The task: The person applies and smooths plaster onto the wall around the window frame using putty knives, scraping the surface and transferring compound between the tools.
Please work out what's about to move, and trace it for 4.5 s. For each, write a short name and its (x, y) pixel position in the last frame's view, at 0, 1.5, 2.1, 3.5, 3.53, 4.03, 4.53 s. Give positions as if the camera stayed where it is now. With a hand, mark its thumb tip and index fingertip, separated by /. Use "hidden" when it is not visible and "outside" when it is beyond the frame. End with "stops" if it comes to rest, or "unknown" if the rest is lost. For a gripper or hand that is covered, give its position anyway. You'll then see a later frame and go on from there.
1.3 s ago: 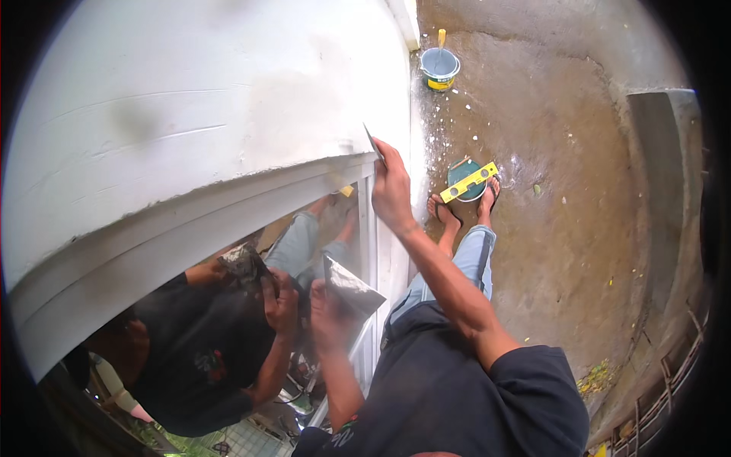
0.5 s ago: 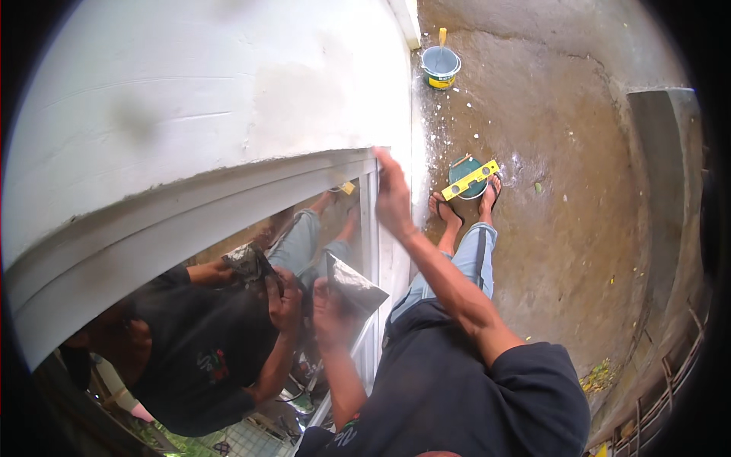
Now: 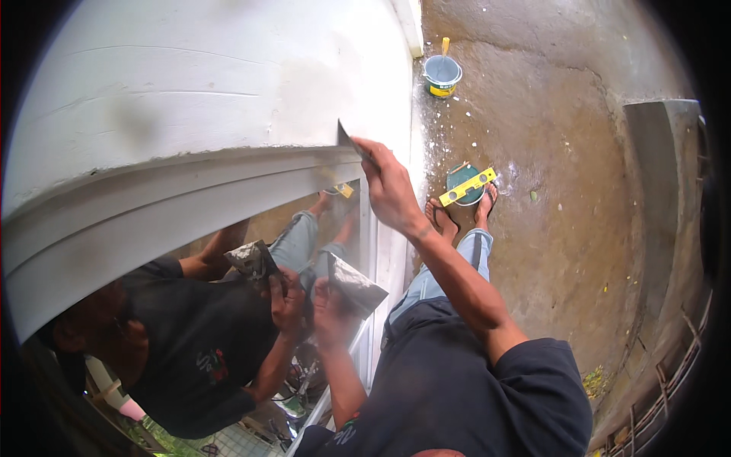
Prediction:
metal putty scraper blade: (345, 135) (395, 119) (397, 118) (378, 101) (369, 101) (399, 102) (442, 164)
metal putty scraper blade with plaster: (354, 287) (351, 287) (351, 286) (353, 288) (352, 290) (356, 281) (363, 267)
left hand: (334, 293)/(330, 282) (330, 294)/(327, 282) (330, 295)/(325, 283) (325, 297)/(320, 284) (325, 298)/(320, 286) (335, 293)/(329, 281) (346, 280)/(341, 267)
right hand: (371, 159)/(363, 138) (402, 131)/(399, 117) (403, 129)/(397, 111) (385, 109)/(381, 99) (380, 112)/(377, 99) (398, 108)/(394, 103) (455, 171)/(446, 161)

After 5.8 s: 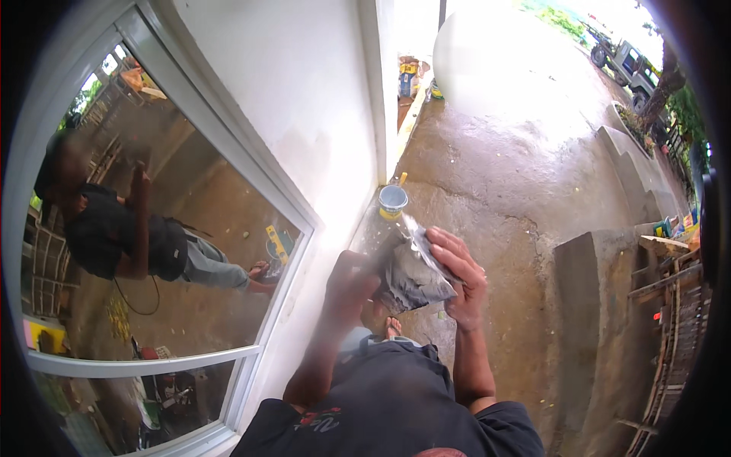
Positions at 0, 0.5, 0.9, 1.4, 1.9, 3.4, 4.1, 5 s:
metal putty scraper blade: (424, 243) (504, 261) (480, 277) (501, 260) (463, 263) (453, 248) (524, 288) (474, 237)
metal putty scraper blade with plaster: (408, 278) (407, 244) (431, 258) (424, 259) (425, 235) (415, 268) (389, 262) (340, 262)
left hand: (371, 274)/(368, 263) (384, 251)/(381, 239) (410, 262)/(406, 249) (400, 264)/(397, 253) (408, 250)/(400, 238) (394, 271)/(391, 258) (369, 271)/(366, 264) (328, 276)/(330, 275)
right hand: (446, 269)/(429, 251) (522, 265)/(515, 256) (499, 273)/(491, 270) (517, 270)/(513, 260) (472, 273)/(471, 264) (461, 273)/(461, 265) (530, 293)/(529, 286) (481, 242)/(477, 237)

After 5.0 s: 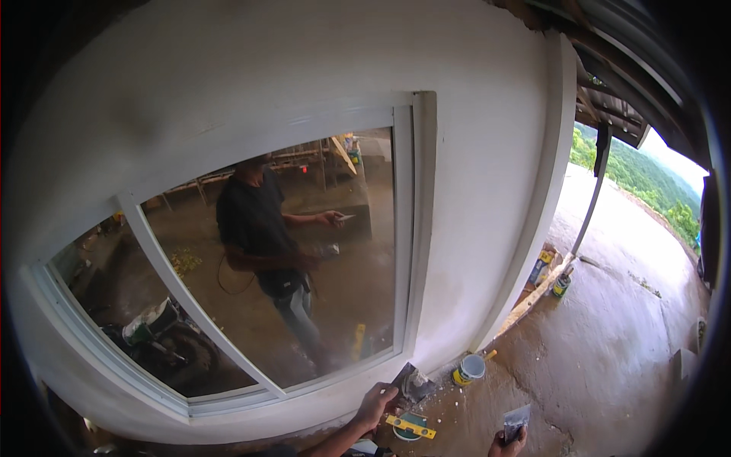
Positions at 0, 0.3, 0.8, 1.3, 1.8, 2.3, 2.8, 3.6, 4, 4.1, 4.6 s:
metal putty scraper blade: (516, 422) (517, 422) (515, 417) (495, 432) (504, 385) (571, 380) (547, 370) (551, 305) (553, 284) (553, 286) (529, 289)
metal putty scraper blade with plaster: (412, 385) (420, 387) (416, 384) (421, 381) (433, 363) (499, 364) (494, 355) (497, 330) (528, 303) (531, 301) (516, 296)
left hand: (397, 388)/(397, 389) (402, 389)/(402, 390) (397, 386)/(396, 387) (405, 381)/(404, 380) (418, 365)/(418, 365) (487, 367)/(483, 369) (485, 357)/(479, 360) (488, 338)/(485, 339) (524, 308)/(519, 311) (526, 307)/(521, 309) (515, 301)/(509, 303)
right hand: (519, 428)/(519, 422) (511, 430)/(515, 425) (522, 423)/(519, 418) (505, 439)/(504, 437) (515, 391)/(515, 389) (578, 383)/(576, 382) (558, 372)/(552, 371) (558, 310)/(555, 307) (560, 290)/(556, 285) (559, 291)/(555, 287) (540, 291)/(534, 289)

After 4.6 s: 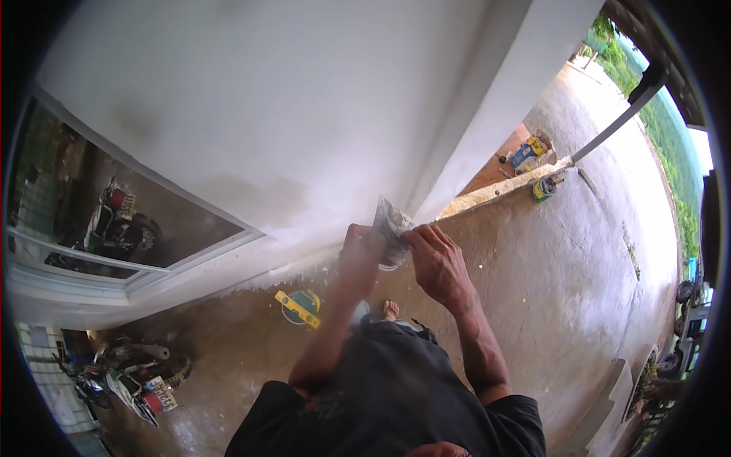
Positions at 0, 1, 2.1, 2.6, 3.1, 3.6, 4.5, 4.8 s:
metal putty scraper blade with plaster: (389, 225) (343, 204) (366, 207) (355, 210) (358, 211) (366, 214) stops
left hand: (378, 235)/(373, 233) (322, 207)/(325, 207) (340, 209)/(343, 208) (332, 214)/(334, 210) (333, 213)/(337, 211) (339, 213)/(345, 212) stops

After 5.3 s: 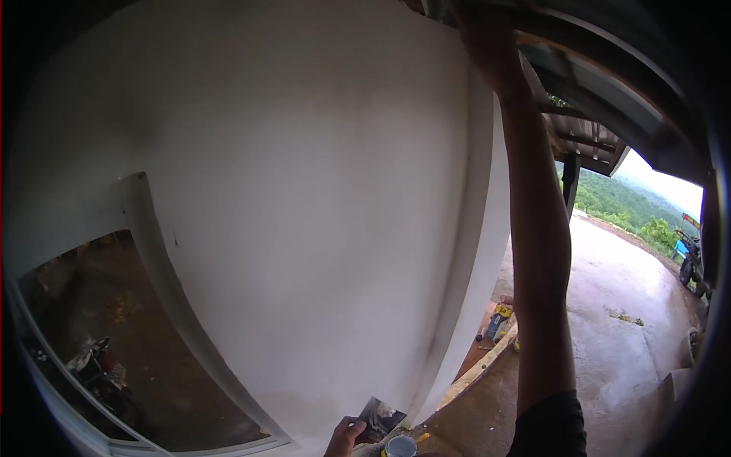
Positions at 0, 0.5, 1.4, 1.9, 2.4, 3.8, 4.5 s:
metal putty scraper blade: (404, 281) (448, 356) (449, 410) (455, 411) (456, 407) (436, 316) (410, 300)
metal putty scraper blade with plaster: (380, 419) (366, 421) (361, 430) (362, 435) (359, 440) (356, 441) (327, 436)
left hand: (360, 420)/(363, 420) (352, 429)/(351, 426) (354, 437)/(351, 432) (352, 441)/(350, 437) (350, 446)/(349, 441) (348, 446)/(345, 442) (320, 443)/(318, 438)
right hand: (460, 13)/(443, 3) (457, 363)/(450, 354) (459, 411)/(456, 409) (460, 412)/(459, 411) (465, 408)/(463, 406) (439, 331)/(438, 323) (409, 318)/(418, 300)

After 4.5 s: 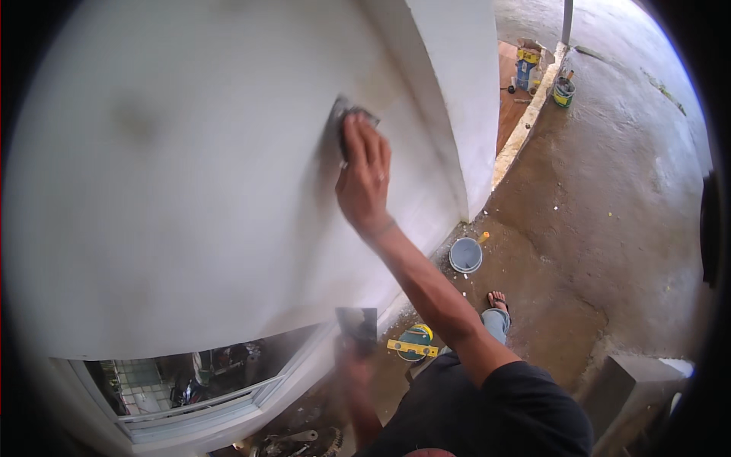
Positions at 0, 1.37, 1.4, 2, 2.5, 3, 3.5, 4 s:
metal putty scraper blade: (348, 120) (392, 99) (393, 98) (398, 87) (395, 100) (390, 97) (387, 90) (443, 227)
metal putty scraper blade with plaster: (358, 327) (359, 330) (358, 331) (360, 328) (361, 324) (363, 321) (366, 320) (370, 310)
left hand: (352, 342)/(350, 333) (350, 344)/(349, 336) (350, 345)/(349, 337) (351, 342)/(350, 334) (352, 338)/(351, 329) (355, 333)/(354, 324) (359, 334)/(357, 325) (362, 322)/(360, 314)
right hand: (366, 150)/(361, 116) (396, 118)/(399, 85) (395, 117)/(399, 84) (400, 115)/(401, 75) (393, 129)/(399, 85) (393, 134)/(402, 84) (384, 121)/(393, 72) (448, 239)/(441, 219)

